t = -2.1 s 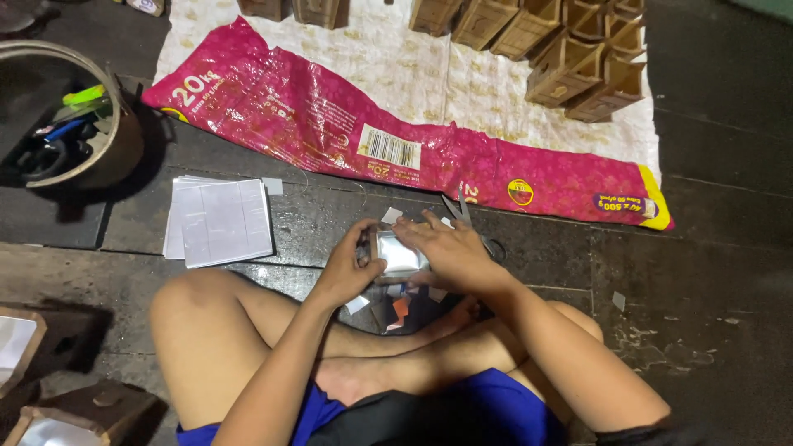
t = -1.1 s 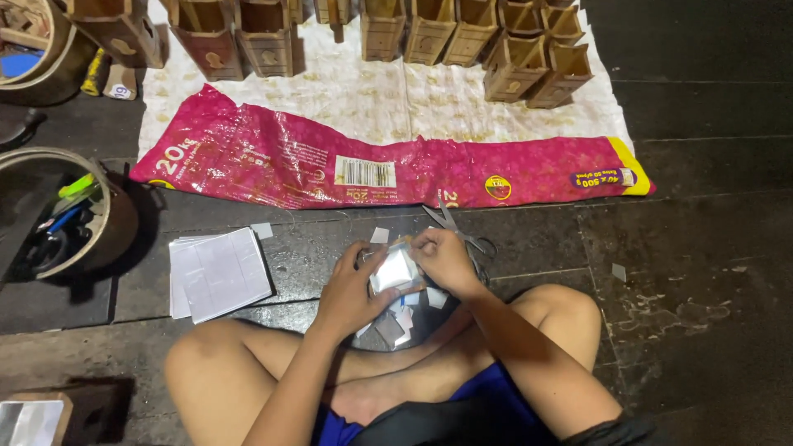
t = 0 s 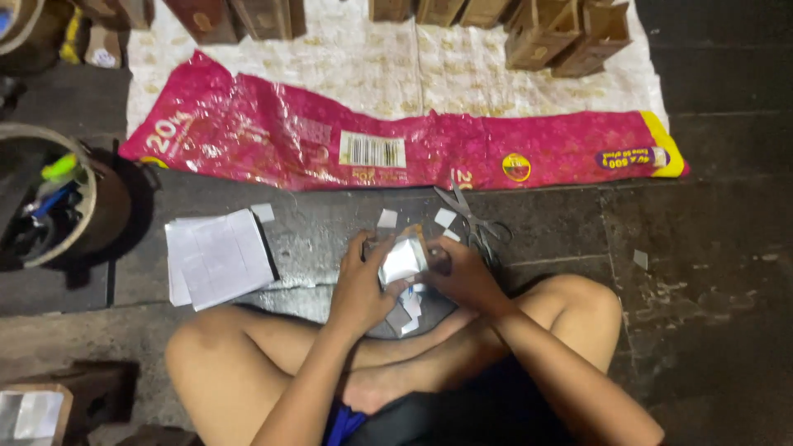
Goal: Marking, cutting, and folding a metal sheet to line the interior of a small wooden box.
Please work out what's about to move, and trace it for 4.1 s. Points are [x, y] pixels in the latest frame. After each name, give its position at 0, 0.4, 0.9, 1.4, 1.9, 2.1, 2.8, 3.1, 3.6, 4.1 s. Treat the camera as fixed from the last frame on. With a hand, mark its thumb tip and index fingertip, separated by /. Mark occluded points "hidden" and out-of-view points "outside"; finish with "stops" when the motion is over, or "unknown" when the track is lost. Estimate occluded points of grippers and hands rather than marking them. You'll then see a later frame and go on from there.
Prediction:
left hand: [404, 282]/[390, 237] [400, 281]/[375, 225] [388, 276]/[368, 235] [378, 253]/[366, 232] [376, 257]/[368, 237] [376, 258]/[369, 237] [384, 271]/[368, 230] [385, 265]/[366, 230] [371, 251]/[371, 244] [374, 252]/[366, 242]
right hand: [415, 281]/[421, 253] [410, 277]/[421, 252] [405, 280]/[425, 257] [416, 243]/[418, 239] [396, 244]/[406, 236] [394, 241]/[403, 236] [408, 275]/[414, 232] [403, 269]/[416, 235] [411, 250]/[414, 246] [389, 240]/[401, 237]

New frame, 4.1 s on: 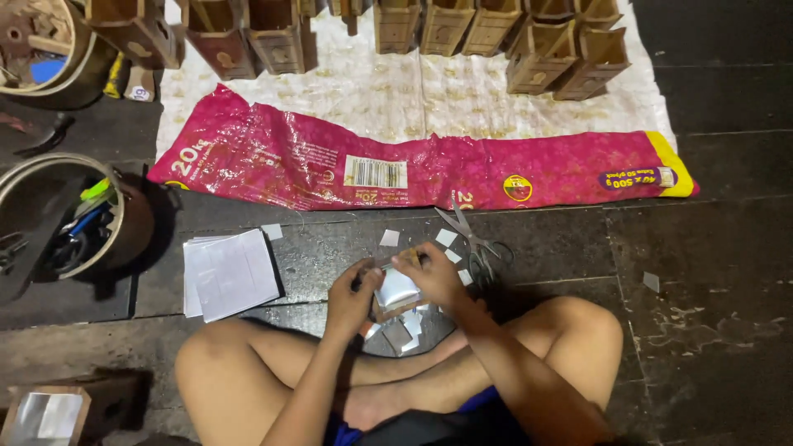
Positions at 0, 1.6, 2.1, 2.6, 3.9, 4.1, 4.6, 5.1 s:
small wooden box with metal lining: [399, 286] [533, 340] [467, 253] [441, 246] [468, 262] [463, 267] [445, 272] [440, 280]
left hand: [378, 270]/[372, 260] outside unknown
right hand: [395, 259]/[408, 256] [620, 334]/[598, 300] [542, 244]/[516, 228] [506, 235]/[493, 213] [509, 322]/[532, 297] [509, 333]/[531, 309] [477, 354]/[503, 328] [472, 362]/[497, 333]

